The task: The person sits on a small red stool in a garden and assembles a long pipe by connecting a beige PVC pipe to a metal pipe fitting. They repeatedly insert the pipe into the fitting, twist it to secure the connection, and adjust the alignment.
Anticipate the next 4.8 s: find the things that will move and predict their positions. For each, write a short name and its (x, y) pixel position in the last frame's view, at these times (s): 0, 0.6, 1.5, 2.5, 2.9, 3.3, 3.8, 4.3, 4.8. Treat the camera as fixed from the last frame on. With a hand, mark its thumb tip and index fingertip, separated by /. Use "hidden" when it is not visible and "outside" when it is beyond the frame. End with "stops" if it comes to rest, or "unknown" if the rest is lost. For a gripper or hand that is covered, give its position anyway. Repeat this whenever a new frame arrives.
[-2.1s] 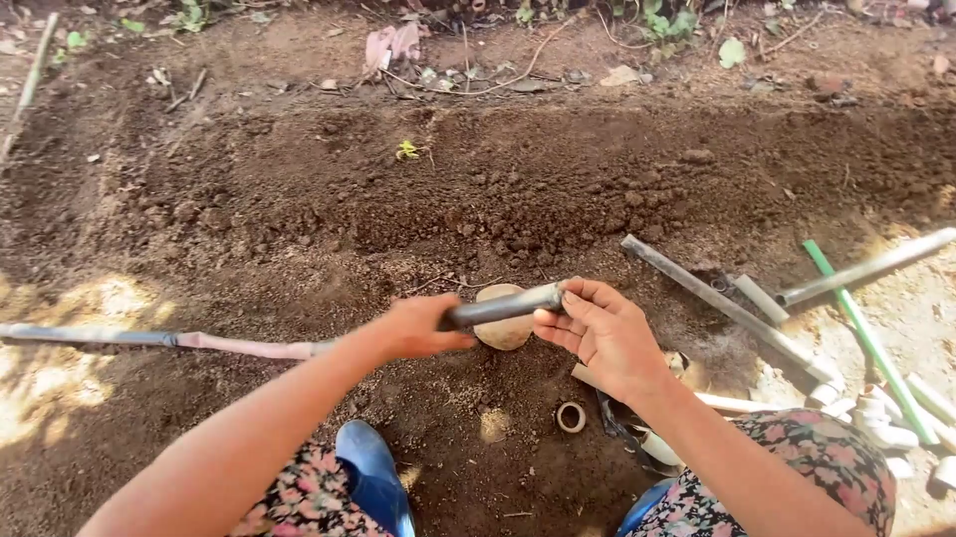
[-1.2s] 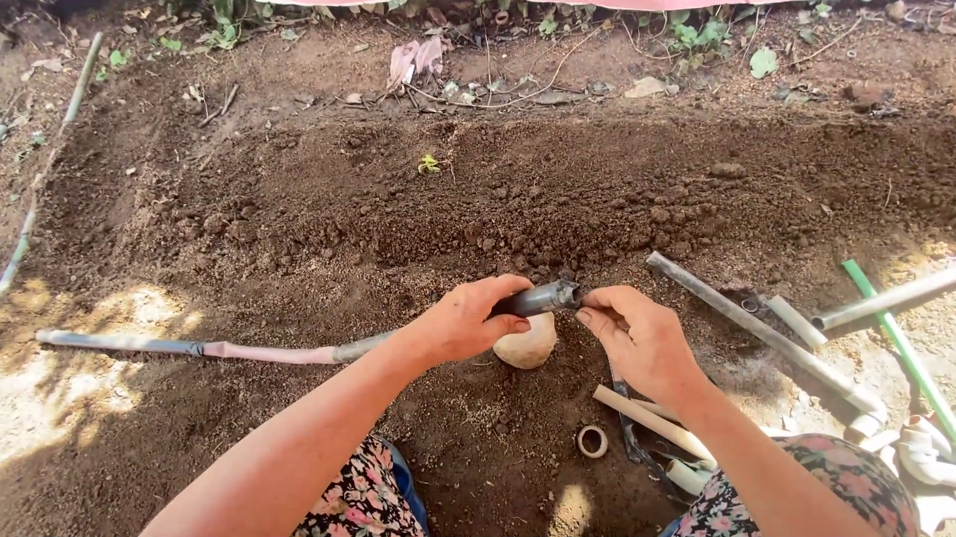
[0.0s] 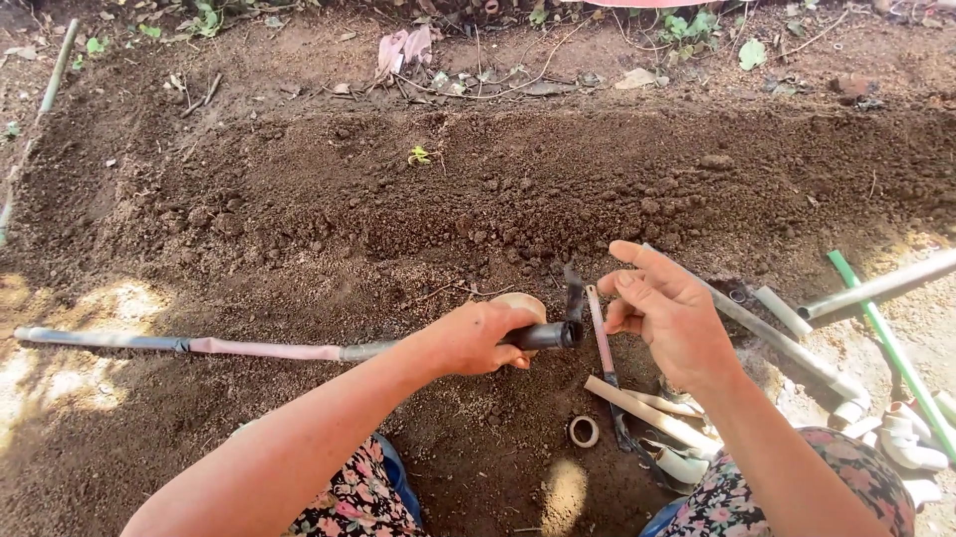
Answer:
long grey and pink jointed pipe: (339, 354) (333, 352) (346, 347) (340, 350) (374, 358) (367, 357) (350, 374) stops
shorter beige PVC pipe: (669, 406) (669, 406) (669, 406) (669, 406) (669, 406) (669, 406) (669, 406) (732, 392) (699, 279)
black rubber strip: (574, 298) (569, 321) (595, 294) (503, 406) stops
left hand: (524, 357)/(539, 330) (525, 355)/(543, 321) (519, 365)/(533, 335) (513, 333)/(511, 315) (495, 308)/(478, 324) (495, 298)/(481, 315) (481, 308)/(463, 326) (479, 314)/(475, 321) (486, 311)/(483, 318)
right hand: (618, 277)/(613, 249) (575, 316)/(564, 305) (598, 298)/(578, 290) (608, 367)/(611, 371) (673, 393)/(673, 382) (659, 420)/(664, 409) (655, 415)/(650, 413) (663, 410)/(663, 404) (662, 297)/(678, 282)

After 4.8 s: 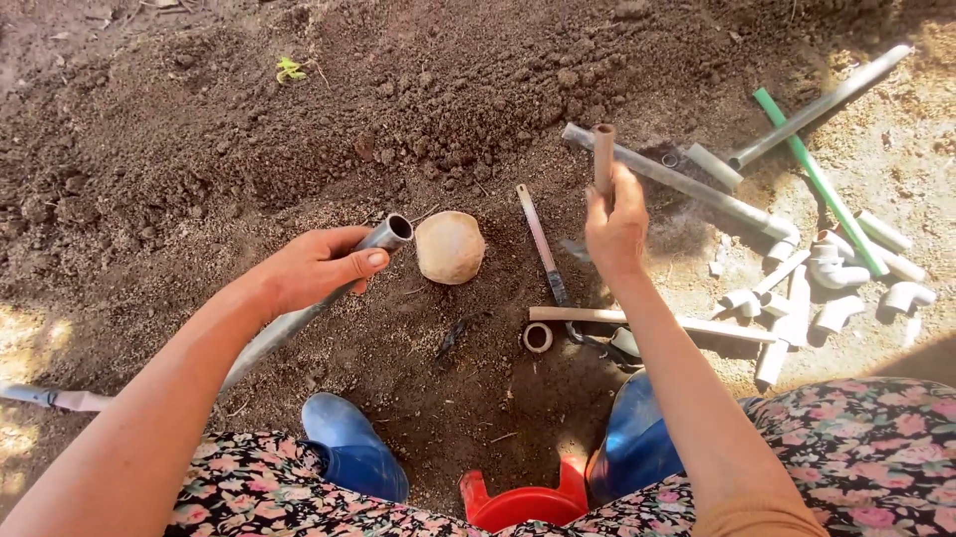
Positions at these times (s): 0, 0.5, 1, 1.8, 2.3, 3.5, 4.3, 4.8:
long grey and pink jointed pipe: (236, 370) (233, 380) (238, 378) (243, 366) (87, 441) (149, 408) (146, 415) (157, 410)
longer beige PVC pipe: (660, 321) (660, 321) (660, 321) (651, 320) (625, 281) outside outside (635, 22)
shorter beige PVC pipe: (603, 172) (638, 150) (678, 187) (601, 288) stops
left hand: (387, 255)/(390, 262) (389, 254)/(382, 272) (391, 258)/(387, 266) (394, 254)/(392, 260) (405, 271)/(402, 265) (424, 231)/(403, 192) (419, 238)/(402, 228) (423, 238)/(406, 186)
right hand: (589, 186)/(603, 166) (600, 207)/(606, 198) (631, 204)/(635, 195) (629, 312)/(631, 307) (609, 275)/(609, 273) (482, 154)/(474, 111) (421, 202)/(425, 172) (473, 132)/(477, 117)

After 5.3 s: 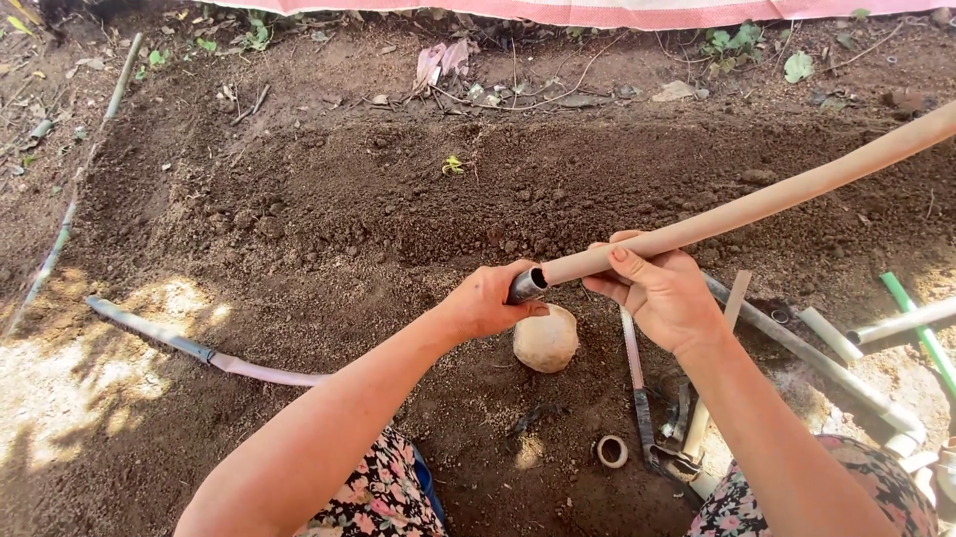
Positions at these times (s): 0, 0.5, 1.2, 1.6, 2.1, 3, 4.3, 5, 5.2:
long grey and pink jointed pipe: (314, 380) (319, 383) (320, 384) (329, 375) (328, 373) (332, 370) (307, 374) stops
longer beige PVC pipe: (762, 203) (755, 195) (757, 207) (777, 225) (776, 217) (750, 215) (768, 230) (758, 230) (758, 231)
left hand: (545, 315)/(544, 275) (543, 319)/(543, 287) (549, 331)/(547, 296) (544, 323)/(540, 292) (550, 338)/(543, 301) (547, 342)/(536, 302) (521, 266)/(522, 266) (534, 287)/(542, 284) (538, 291)/(544, 288)
right hand: (612, 248)/(612, 239) (606, 259)/(605, 245) (574, 286)/(580, 266) (569, 294)/(580, 274) (605, 269)/(612, 251) (578, 283)/(585, 269) (596, 277)/(598, 262) (577, 285)/(580, 270) (577, 288)/(582, 272)

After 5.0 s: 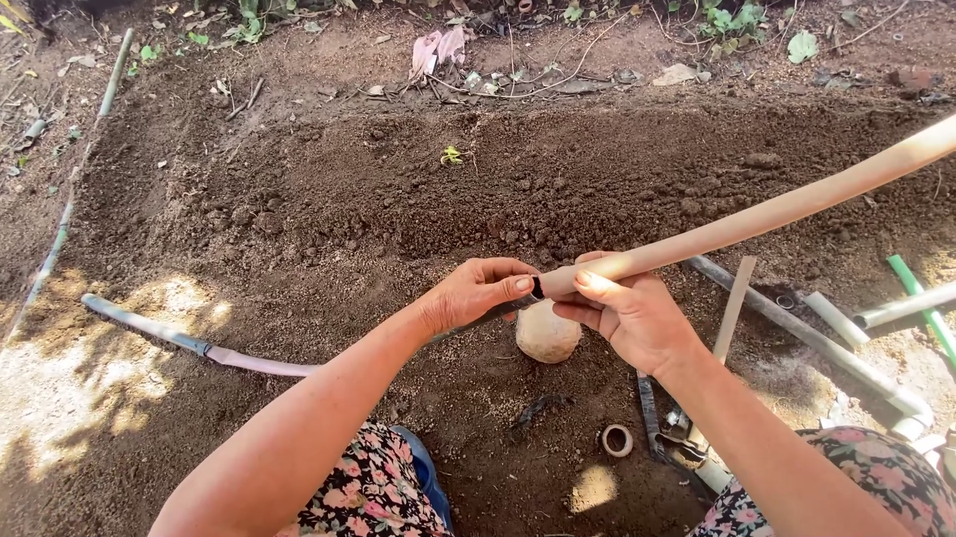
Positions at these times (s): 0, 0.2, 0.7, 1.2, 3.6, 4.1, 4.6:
long grey and pink jointed pipe: (309, 371) (311, 372) (326, 375) (321, 373) (650, 432) (691, 459) (470, 305)
left hand: (532, 281)/(541, 278) (537, 285)/(543, 281) (546, 287)/(552, 287) (540, 296)/(545, 268) (384, 372)/(379, 389) (425, 384)/(424, 401) (105, 279)/(135, 294)

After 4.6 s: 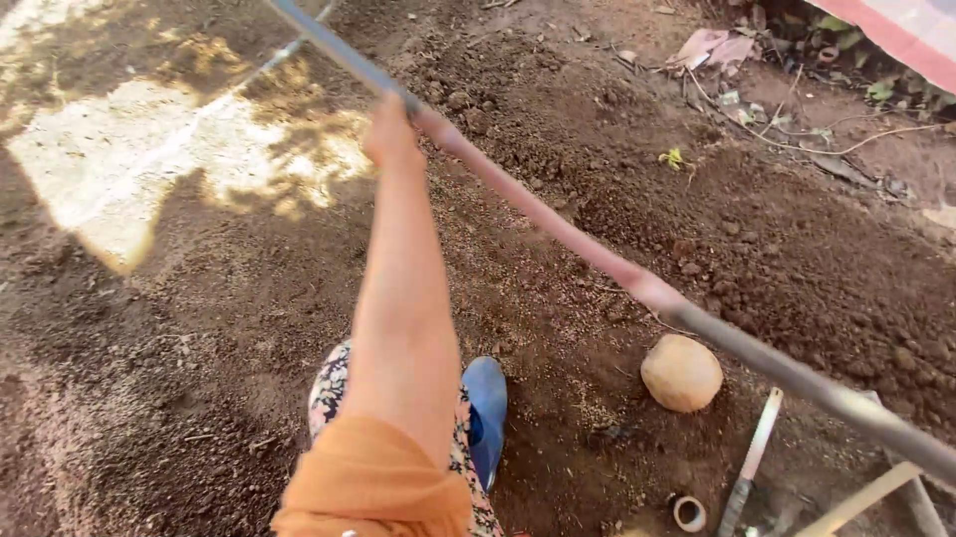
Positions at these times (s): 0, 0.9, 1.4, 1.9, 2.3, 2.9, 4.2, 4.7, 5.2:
long grey and pink jointed pipe: (669, 304) (488, 239) (537, 244) (560, 242) (559, 239) (550, 239) stops
longer beige PVC pipe: hidden (759, 270) outside outside outside outside outside outside outside
left hand: (404, 90)/(404, 116) (669, 368)/(685, 345) (717, 328)/(725, 299) (737, 330)/(739, 306) (734, 328)/(736, 302) (730, 331)/(743, 303) (728, 334)/(739, 306) (724, 341)/(740, 313) (731, 347)/(736, 317)

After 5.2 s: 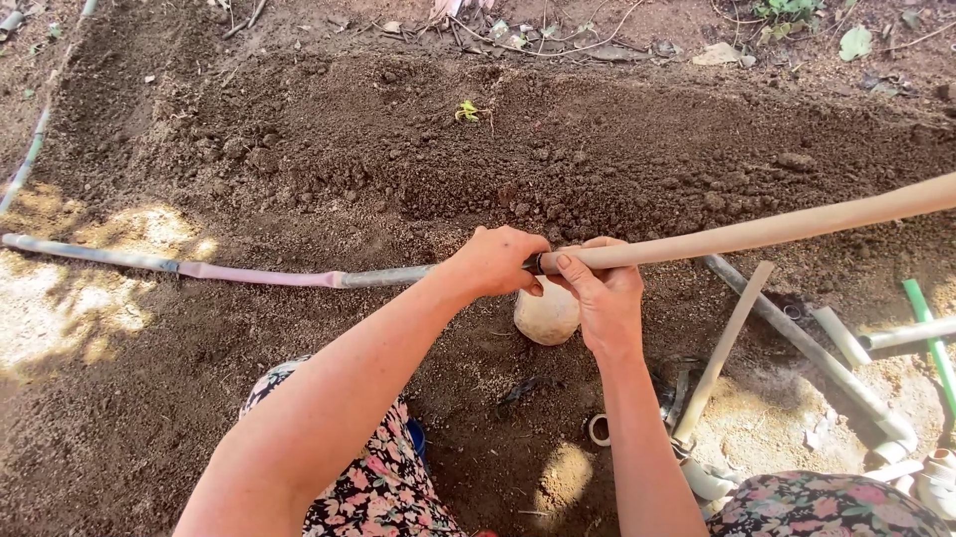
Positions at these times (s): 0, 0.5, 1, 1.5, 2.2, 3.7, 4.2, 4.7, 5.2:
long grey and pink jointed pipe: (335, 279) (363, 282) (383, 281) (385, 285) (378, 286) (376, 310) (371, 284) (368, 284) (411, 301)
longer beige PVC pipe: (762, 231) (773, 193) (753, 293) (776, 317) (773, 331) stops
hacksaw blade with black wrapped handle: (643, 354) (643, 354) (643, 354) (643, 354) (646, 354) (679, 385) (648, 363) (639, 359) (653, 375)
left hand: (547, 296)/(544, 263) (540, 299)/(541, 267) (532, 305)/(533, 276) (535, 305)/(534, 277) (534, 306)/(534, 276) (546, 341)/(545, 314) (543, 278)/(538, 259) (543, 312)/(537, 293) (575, 312)/(579, 285)
right hand: (557, 253)/(580, 246) (570, 262)/(588, 260) (676, 335)/(687, 344) (705, 389)/(707, 385) (633, 410)/(646, 407) (651, 419)/(653, 399) (630, 411)/(630, 395) (621, 411)/(623, 401) (699, 405)/(698, 402)

